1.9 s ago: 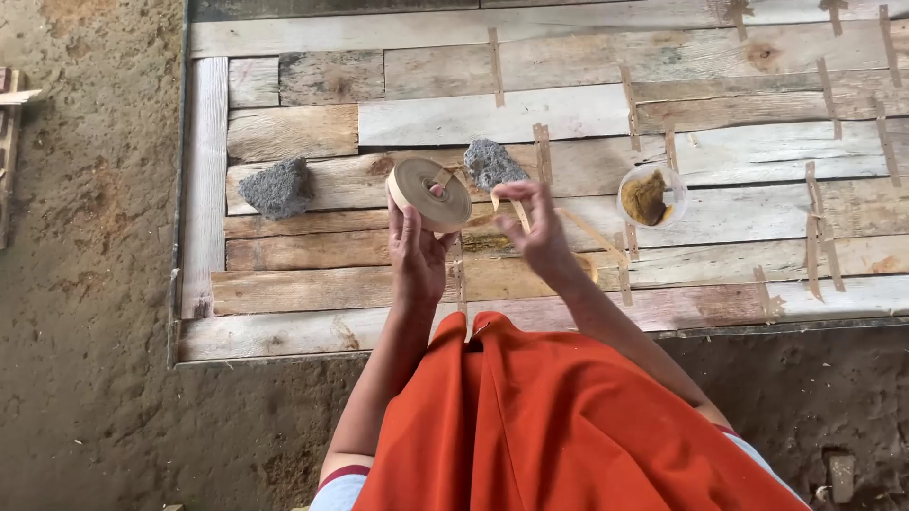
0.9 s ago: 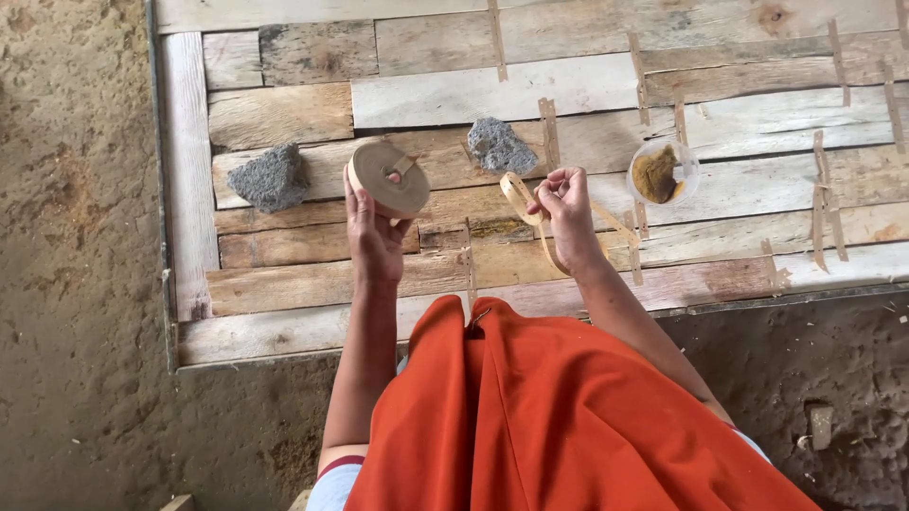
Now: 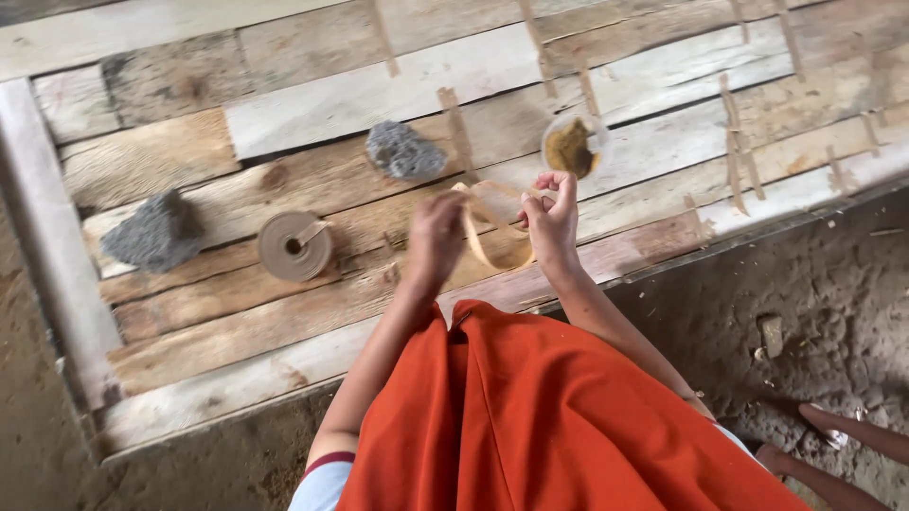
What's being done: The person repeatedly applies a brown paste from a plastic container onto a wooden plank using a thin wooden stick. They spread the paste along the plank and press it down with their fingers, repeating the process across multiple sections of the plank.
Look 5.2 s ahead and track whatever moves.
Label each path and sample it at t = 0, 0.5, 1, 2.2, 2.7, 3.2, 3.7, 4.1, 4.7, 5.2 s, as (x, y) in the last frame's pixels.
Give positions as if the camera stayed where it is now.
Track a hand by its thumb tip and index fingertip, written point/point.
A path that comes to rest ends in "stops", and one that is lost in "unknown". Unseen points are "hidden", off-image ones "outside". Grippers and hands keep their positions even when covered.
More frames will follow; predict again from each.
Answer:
thin perforated strip of brown tape: (490, 241) (532, 205) (548, 297) (477, 302) (405, 332) (412, 309) (427, 288) (424, 289) (410, 339) (378, 370)
clear plastic tub with yellow-brown contents: (575, 148) (575, 148) (444, 219) (337, 314) (319, 330) stops
left hand: (461, 210)/(472, 199) (550, 188)/(558, 183) (452, 259)/(454, 253) (345, 357)/(328, 316) (323, 355)/(341, 359) (327, 345)/(343, 350) (331, 327)/(347, 338) (325, 339)/(342, 349) (267, 393)/(293, 400) (318, 368)/(324, 342)
right hand: (527, 196)/(542, 179) (626, 183)/(640, 171) (604, 250)/(550, 237) (343, 332)/(323, 300) (331, 261)/(323, 237) (383, 200)/(356, 174) (362, 327)/(322, 308) (352, 332)/(316, 305) (354, 326)/(313, 298) (321, 278)/(297, 254)

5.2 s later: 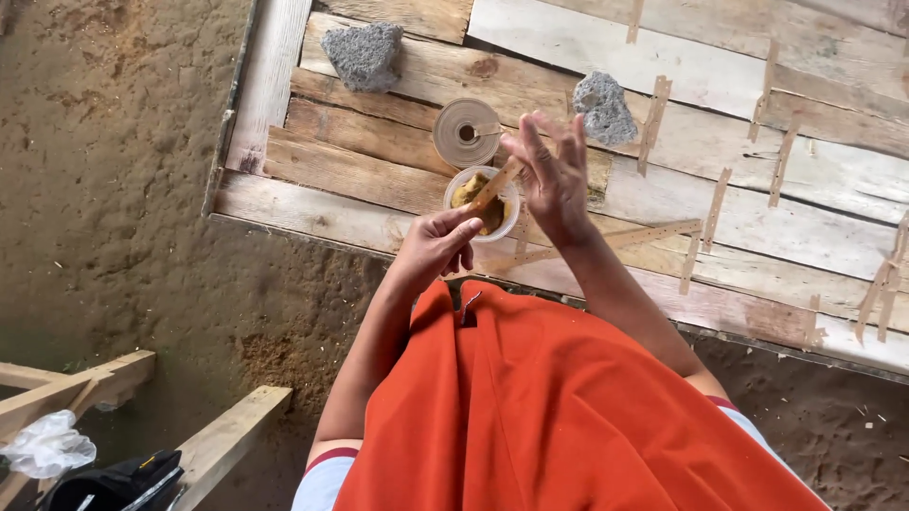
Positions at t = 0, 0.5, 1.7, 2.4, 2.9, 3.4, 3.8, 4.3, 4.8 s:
thin perforated strip of brown tape: (518, 258) (498, 260) (460, 241) (592, 221) (483, 237) (617, 220) (607, 154) (557, 128) (556, 117)
light gray porous stone: (604, 108) (604, 108) (604, 108) (604, 108) (604, 108) (604, 108) (604, 108) (599, 99) (570, 90)
left hand: (478, 223)/(486, 208) (463, 213)/(470, 227) (434, 200)/(458, 184) (575, 268)/(591, 248) (559, 198)/(558, 209) (643, 184)/(629, 210) (620, 118)/(629, 119) (581, 142)/(580, 146) (581, 132)/(584, 129)
right hand: (514, 155)/(526, 116) (507, 192)/(497, 162) (509, 192)/(532, 159) (631, 171)/(638, 159) (681, 202)/(726, 161) (633, 250)/(647, 215) (647, 170)/(681, 146) (588, 123)/(633, 48) (563, 116)/(598, 41)

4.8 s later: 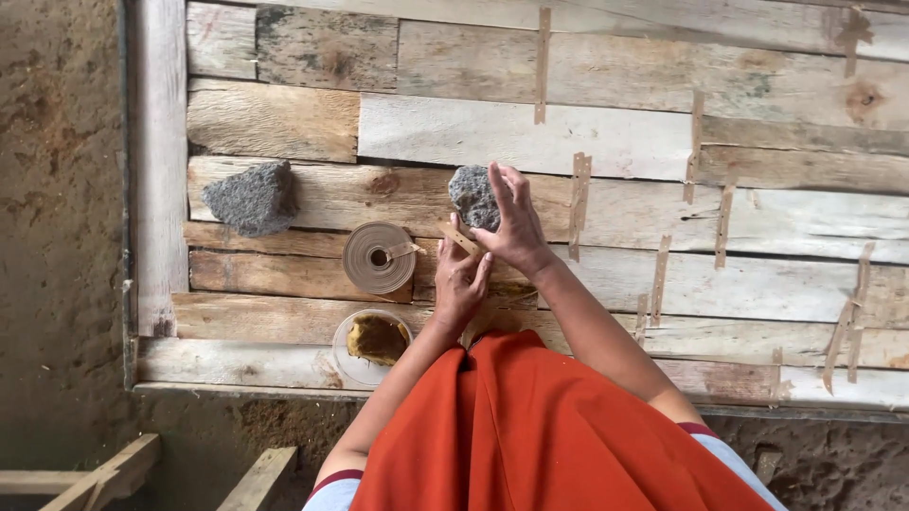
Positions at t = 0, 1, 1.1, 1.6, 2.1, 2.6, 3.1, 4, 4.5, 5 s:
thin perforated strip of brown tape: (463, 241) (552, 327) (551, 335) (550, 322) (546, 315) (542, 309) (543, 311) (537, 325) stops
left hand: (491, 255)/(495, 248) (552, 298)/(562, 294) (550, 300)/(556, 285) (537, 264)/(531, 254) (546, 249)/(546, 247) (545, 239)/(545, 237) (545, 239)/(542, 221) (545, 271)/(549, 241) (548, 277)/(552, 252) (544, 290)/(552, 251)
right hand: (473, 229)/(488, 166) (561, 353)/(574, 320) (561, 364)/(573, 334) (561, 363)/(576, 340) (549, 340)/(561, 320) (545, 328)/(560, 305) (544, 328)/(558, 305) (543, 324)/(558, 309) (539, 329)/(556, 320) (537, 328)/(554, 321)

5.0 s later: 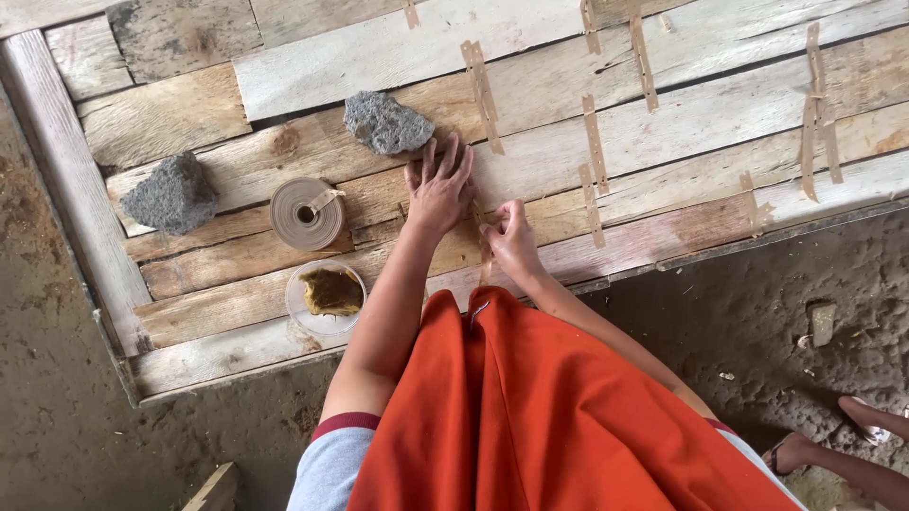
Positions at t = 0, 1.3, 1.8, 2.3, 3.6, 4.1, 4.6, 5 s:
thin perforated strip of brown tape: (481, 234) (487, 246) (489, 250) (483, 226) (494, 213) (494, 210) (491, 229) (491, 236)
left hand: (477, 192)/(471, 151) (489, 219)/(477, 170) (489, 232)/(477, 171) (487, 232)/(480, 171) (490, 231)/(460, 165) stops
right hand: (478, 230)/(494, 217) (481, 233)/(497, 216) (486, 239)/(499, 221) (484, 239)/(487, 224) (453, 145)/(489, 83) (454, 140)/(489, 78) (465, 186)/(482, 115) (474, 185)/(481, 118)

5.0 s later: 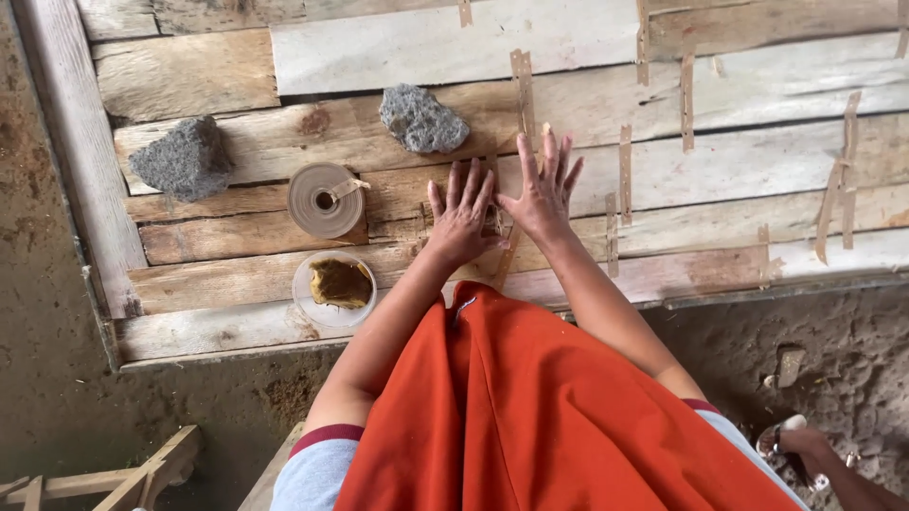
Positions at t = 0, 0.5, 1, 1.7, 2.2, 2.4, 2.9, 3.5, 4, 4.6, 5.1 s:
thin perforated strip of brown tape: (508, 251) (505, 270) (517, 267) (509, 240) (507, 264) (508, 261) (513, 250) (530, 257) (519, 249) (541, 271) (471, 291)
left hand: (508, 247)/(489, 173) (511, 256)/(494, 177) (551, 176)/(554, 138) (552, 167)/(558, 128) (494, 112)/(487, 68) (532, 113)/(534, 67) (544, 122)/(547, 79) (547, 166)/(548, 127) (545, 166)/(547, 130) (531, 296)/(536, 300) (418, 342)/(427, 343)
right hand: (498, 197)/(520, 132) (492, 235)/(519, 173) (575, 216)/(589, 185) (586, 211)/(544, 195) (585, 229)/(550, 206) (582, 228)/(549, 206) (585, 219)/(548, 196) (587, 227)/(568, 232) (582, 224)/(559, 228) (628, 267)/(605, 238) (564, 257)/(555, 234)

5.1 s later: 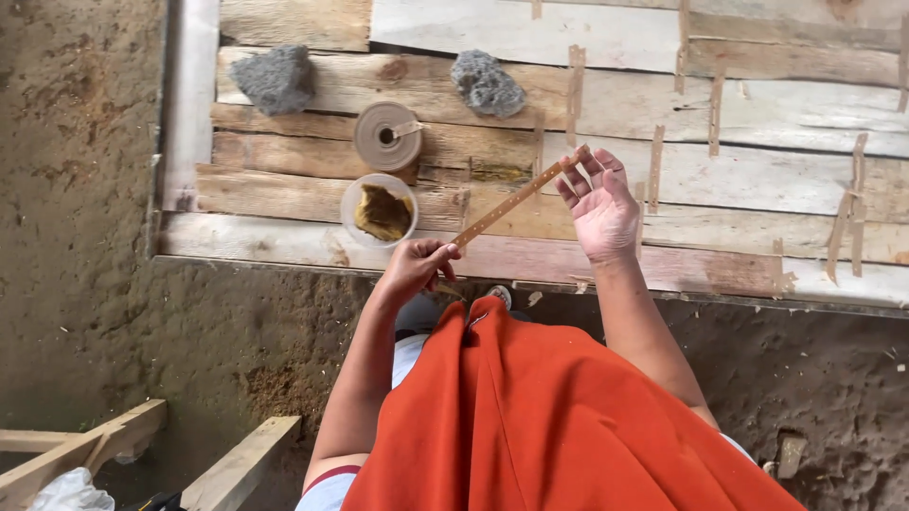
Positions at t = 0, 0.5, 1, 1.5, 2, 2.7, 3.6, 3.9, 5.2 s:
roll of brown paper tape: (388, 136) (388, 136) (388, 136) (388, 136) (388, 136) (388, 136) (381, 133) (432, 124) (478, 138)
thin perforated strip of brown tape: (514, 202) (411, 180) (383, 187) (386, 181) (306, 215) (287, 182) (329, 150) (374, 148) (414, 189)
clear plastic tub with yellow-brown contents: (379, 210) (379, 210) (379, 210) (379, 210) (379, 210) (354, 214) (288, 184) stops
left hand: (454, 248)/(459, 257) (352, 230)/(361, 244) (341, 226)/(344, 241) (340, 223)/(337, 244) (244, 210)/(239, 254) (285, 198)/(306, 202) (332, 179)/(344, 175) (371, 168)/(381, 163) (381, 199)/(380, 172)
right hand: (607, 170)/(600, 154) (484, 167)/(486, 121) (444, 167)/(456, 137) (340, 245)/(343, 201) (343, 242)/(352, 195) (385, 223)/(402, 184) (366, 170)/(358, 108) (413, 159)/(412, 96) (430, 99)/(447, 73)

